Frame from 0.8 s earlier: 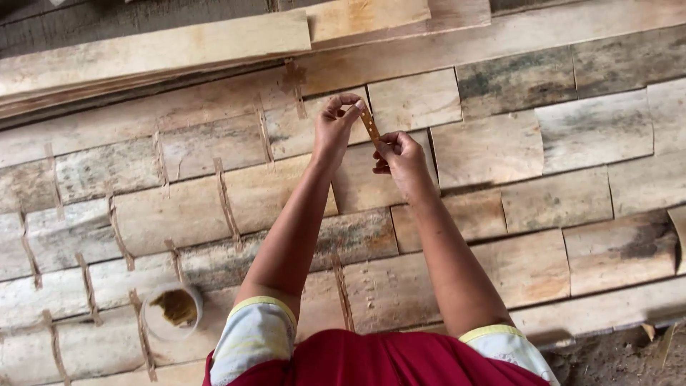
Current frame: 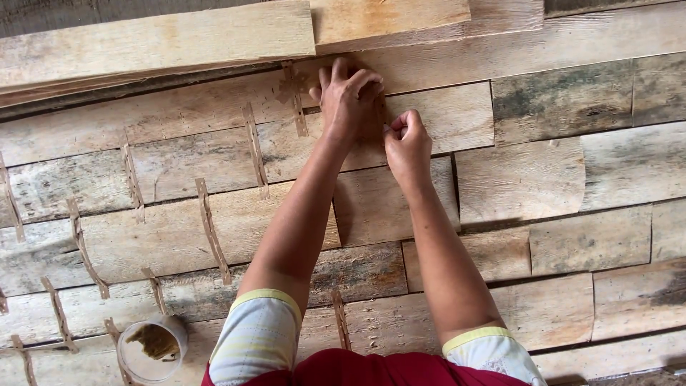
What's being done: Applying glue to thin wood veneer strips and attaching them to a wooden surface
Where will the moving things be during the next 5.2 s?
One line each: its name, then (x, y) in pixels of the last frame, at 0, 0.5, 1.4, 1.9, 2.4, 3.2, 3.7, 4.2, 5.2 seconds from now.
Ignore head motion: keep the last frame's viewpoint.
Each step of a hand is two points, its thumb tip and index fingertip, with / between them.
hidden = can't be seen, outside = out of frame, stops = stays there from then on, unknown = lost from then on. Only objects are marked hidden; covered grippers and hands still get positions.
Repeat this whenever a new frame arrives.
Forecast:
left hand: (381, 85)/(377, 80) (381, 91)/(382, 87) (394, 142)/(383, 88) (374, 142)/(372, 86) (394, 155)/(376, 87) (373, 153)/(392, 114) (260, 350)/(264, 354) outside (27, 354)/(42, 335)
right hand: (389, 131)/(393, 130) (389, 132)/(393, 131) (388, 123)/(415, 94) (375, 94)/(418, 95) (384, 126)/(420, 101) (397, 154)/(404, 143) (293, 287)/(288, 283) (215, 344)/(198, 341) (48, 335)/(29, 332)

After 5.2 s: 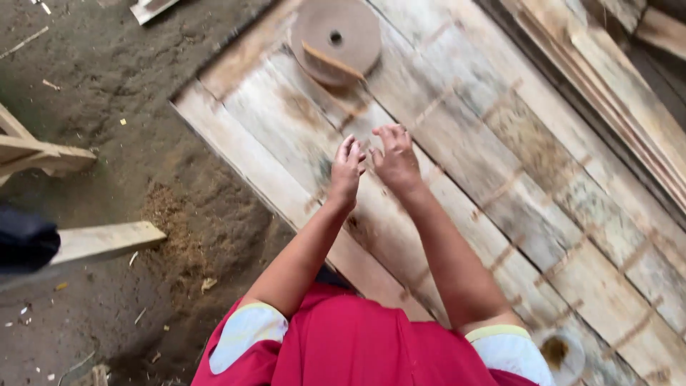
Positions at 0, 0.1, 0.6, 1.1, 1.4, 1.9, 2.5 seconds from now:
large roll of brown paper tape: (336, 40) (336, 40) (327, 40) (387, 106) (448, 177) (513, 284) (552, 377)
left hand: (355, 146)/(352, 136) (337, 125)/(333, 121) (310, 115)/(306, 110) (324, 103)/(365, 110) (391, 162)/(406, 162) (436, 245)/(451, 231) (518, 355)/(523, 306)
right hand: (372, 152)/(374, 134) (352, 134)/(353, 116) (308, 98)/(314, 70) (369, 168)/(372, 141) (420, 222)/(436, 208) (489, 356)/(492, 351) outside

